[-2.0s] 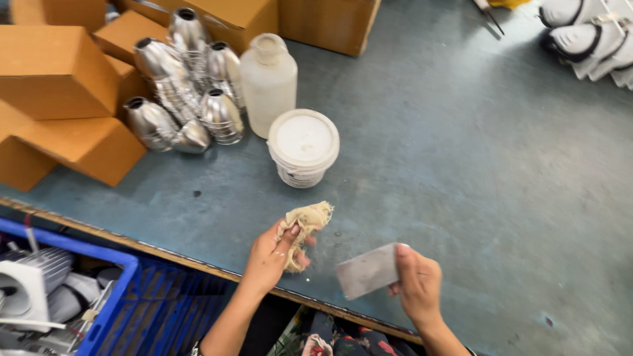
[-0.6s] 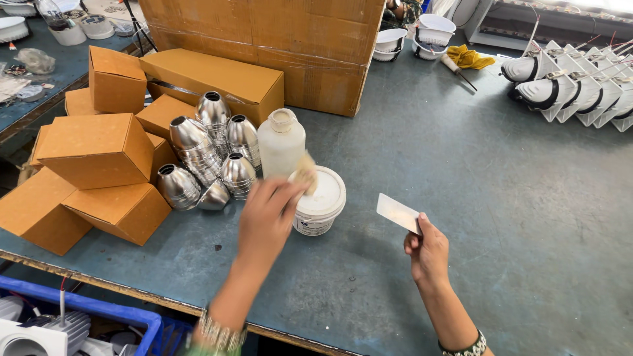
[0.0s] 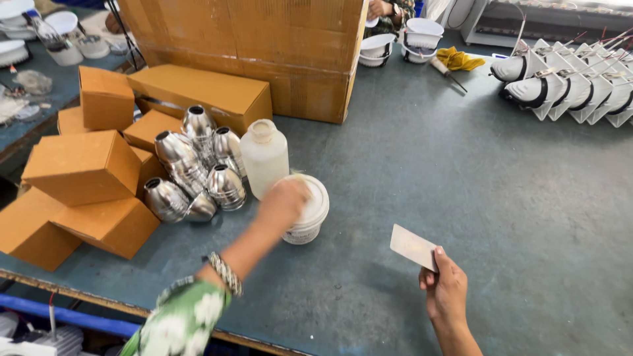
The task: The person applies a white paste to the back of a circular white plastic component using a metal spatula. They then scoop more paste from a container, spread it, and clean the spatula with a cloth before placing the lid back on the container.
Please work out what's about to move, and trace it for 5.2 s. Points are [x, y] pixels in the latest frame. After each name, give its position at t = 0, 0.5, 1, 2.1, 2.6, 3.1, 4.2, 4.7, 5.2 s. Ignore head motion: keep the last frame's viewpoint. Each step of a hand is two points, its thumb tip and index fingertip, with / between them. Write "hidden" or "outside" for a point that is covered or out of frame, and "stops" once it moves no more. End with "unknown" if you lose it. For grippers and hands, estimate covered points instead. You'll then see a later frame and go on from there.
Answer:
beige cloth rag: [285, 186] [295, 187] [298, 174] [316, 178] [241, 263] [209, 244] [232, 238] [228, 241] [237, 301]
flat metal spatula: [415, 248] [417, 254] [414, 267] [409, 277] [323, 210] [278, 215] [257, 202] [314, 215] [313, 211]
white lidded paste tub: [306, 211] [306, 211] [306, 211] [306, 211] [306, 211] [306, 211] [306, 211] [306, 211] [313, 221]
left hand: [301, 189]/[298, 186] [289, 190]/[292, 189] [300, 190]/[303, 189] [318, 193]/[315, 189] [221, 250]/[236, 247] [199, 246]/[194, 232] [243, 206]/[243, 205] [218, 213]/[221, 209] [236, 290]/[234, 286]
right hand: [441, 247]/[424, 255] [444, 256]/[430, 266] [441, 271]/[425, 279] [435, 279]/[420, 292] [382, 217]/[361, 234] [412, 254]/[390, 262] [413, 285]/[398, 290] [363, 291]/[342, 288] [272, 265]/[283, 224]

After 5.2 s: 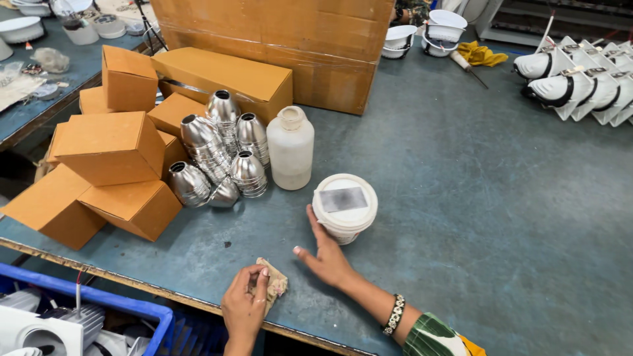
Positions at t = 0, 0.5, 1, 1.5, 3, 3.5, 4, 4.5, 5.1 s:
beige cloth rag: [272, 283] [268, 280] [279, 276] [330, 272] [330, 272] [330, 272] [326, 277] [290, 248] [337, 253]
flat metal spatula: [343, 199] [399, 151] stops
white lidded paste tub: [344, 209] [398, 161] stops
translucent plastic bottle: [291, 149] [291, 149] [329, 182] [369, 210] stops
left hand: [262, 273]/[260, 269] [264, 272]/[263, 267] [280, 257]/[276, 237] [278, 233]/[306, 213] [348, 225]/[327, 201] [278, 206]/[280, 190] [316, 265]/[306, 237] [270, 223]/[298, 217] [349, 259]/[331, 221]
right hand: [298, 251]/[310, 210] [289, 170]/[332, 131] [314, 195]/[354, 159] [362, 226]/[339, 221] [364, 235]/[325, 224] [357, 253]/[342, 223] [326, 268]/[323, 248] [370, 278]/[328, 266] [347, 254]/[325, 236]

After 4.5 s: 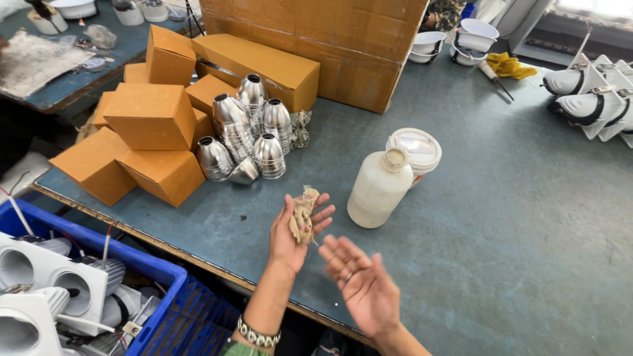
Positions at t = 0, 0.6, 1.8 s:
beige cloth rag: [303, 216] [345, 221] [314, 255]
left hand: [286, 197]/[312, 196] [356, 233]/[343, 199] [271, 216]/[297, 218]
right hand: [374, 254]/[336, 241] [355, 233]/[336, 216] [348, 318]/[326, 280]

